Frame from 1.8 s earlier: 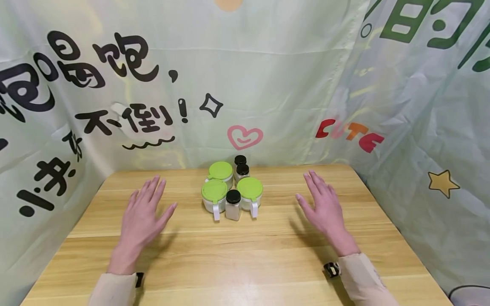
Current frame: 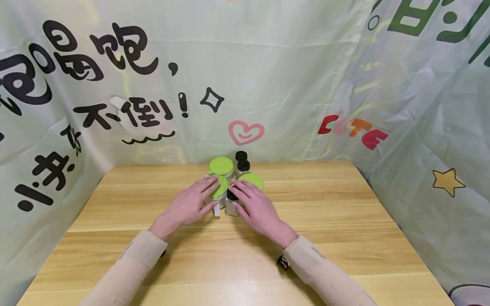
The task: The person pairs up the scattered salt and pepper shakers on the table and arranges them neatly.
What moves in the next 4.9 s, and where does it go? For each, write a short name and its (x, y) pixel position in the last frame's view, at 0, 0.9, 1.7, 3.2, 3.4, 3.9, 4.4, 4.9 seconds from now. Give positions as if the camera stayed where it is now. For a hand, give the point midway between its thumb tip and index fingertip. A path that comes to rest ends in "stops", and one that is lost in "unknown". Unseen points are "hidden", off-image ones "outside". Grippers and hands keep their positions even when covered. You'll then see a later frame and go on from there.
white seasoning jar with green lid: (216, 192) hidden (214, 195) (201, 205) (199, 206) (194, 210) (188, 214) (182, 219)
glass shaker with black cap: (233, 202) (232, 202) (231, 204) (221, 211) (218, 212) (213, 215) (207, 221) (201, 225)
right hand: (235, 196) (235, 197) (234, 199) (222, 206) (220, 208) (214, 212) (208, 217) (201, 223)

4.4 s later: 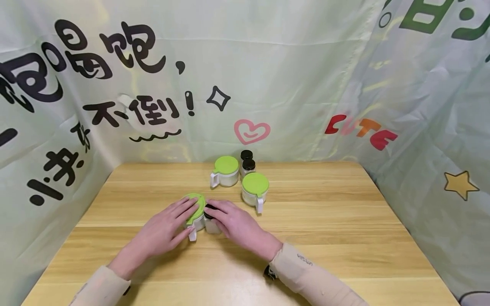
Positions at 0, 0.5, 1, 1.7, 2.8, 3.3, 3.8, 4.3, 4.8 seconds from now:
white seasoning jar with green lid: (193, 212) (187, 217) (179, 224) (166, 232) (145, 242) stops
glass shaker with black cap: (212, 219) (206, 223) (199, 228) (187, 236) (166, 242) stops
left hand: (200, 218) (194, 223) (185, 230) (171, 239) (148, 250) (149, 248) (162, 237) (182, 215) (207, 197)
right hand: (213, 216) (206, 221) (198, 227) (185, 236) (163, 243) (162, 244) (179, 229) (204, 206) (229, 187)

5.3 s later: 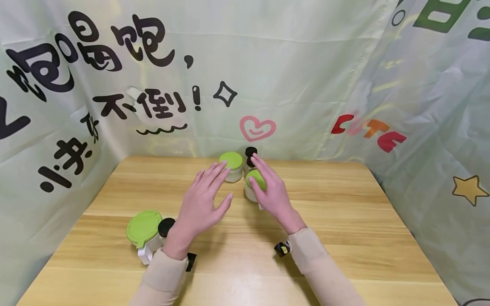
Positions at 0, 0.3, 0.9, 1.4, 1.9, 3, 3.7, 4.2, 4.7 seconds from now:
white seasoning jar with green lid: (256, 186) (256, 186) (256, 186) (258, 185) (258, 185) (254, 190) (252, 193) (250, 195) (249, 198)
glass shaker with black cap: (252, 165) (252, 165) (252, 165) (252, 165) (252, 164) (258, 168) (266, 175) (270, 182) (273, 188)
left hand: (234, 182) (245, 179) (259, 185) (269, 190) (271, 192) (265, 197) (260, 199) (254, 201) (257, 207)
right hand: (254, 169) (262, 162) (260, 161) (257, 162) (258, 164) (263, 167) (270, 172) (274, 177) (278, 183)

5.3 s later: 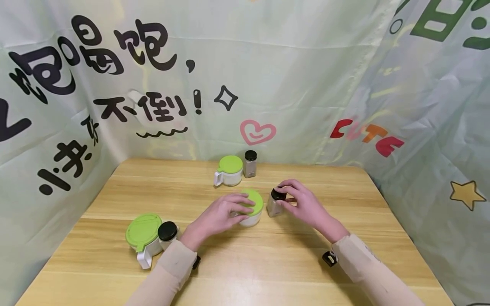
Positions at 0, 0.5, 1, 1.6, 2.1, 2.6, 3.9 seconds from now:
white seasoning jar with green lid: (248, 207) (248, 215) (245, 223) (242, 235) (236, 242) stops
glass shaker with black cap: (276, 201) (276, 209) (274, 218) (270, 230) (265, 239) (262, 244) (261, 243)
left hand: (253, 218) (251, 227) (248, 236) (244, 249) (237, 257) (234, 259) (234, 231)
right hand: (280, 198) (280, 206) (279, 214) (276, 226) (270, 237) (267, 243) (278, 210)

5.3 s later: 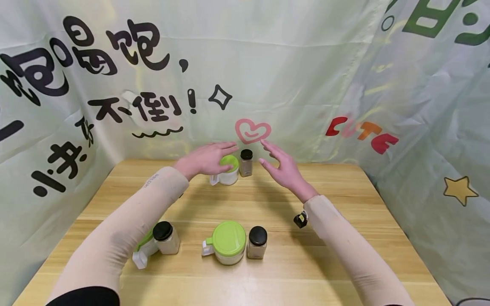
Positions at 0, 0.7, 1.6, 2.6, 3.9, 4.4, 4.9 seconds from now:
white seasoning jar with green lid: (227, 170) (227, 170) (230, 169) (247, 179) (264, 196) (275, 205) (284, 214)
glass shaker with black cap: (246, 163) (246, 163) (247, 162) (263, 170) (286, 188) (297, 198) (306, 208)
left hand: (239, 158) (239, 162) (240, 165) (258, 176) (277, 192) (288, 202) (295, 214)
right hand: (265, 150) (255, 150) (248, 154) (265, 164) (290, 181) (301, 191) (310, 202)

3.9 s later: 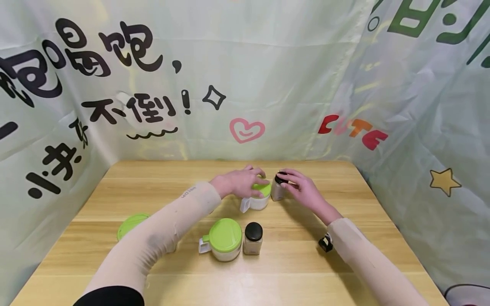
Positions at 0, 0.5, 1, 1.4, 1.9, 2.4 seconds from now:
white seasoning jar with green lid: (258, 195) (269, 203) (277, 212) (284, 219) (292, 226) (300, 235)
glass shaker with black cap: (279, 186) (290, 196) (299, 205) (305, 212) (316, 223) (325, 231)
left hand: (271, 190) (282, 201) (289, 212) (295, 220) (304, 229) (312, 237)
right hand: (284, 180) (295, 189) (304, 200) (311, 209) (324, 220) (334, 230)

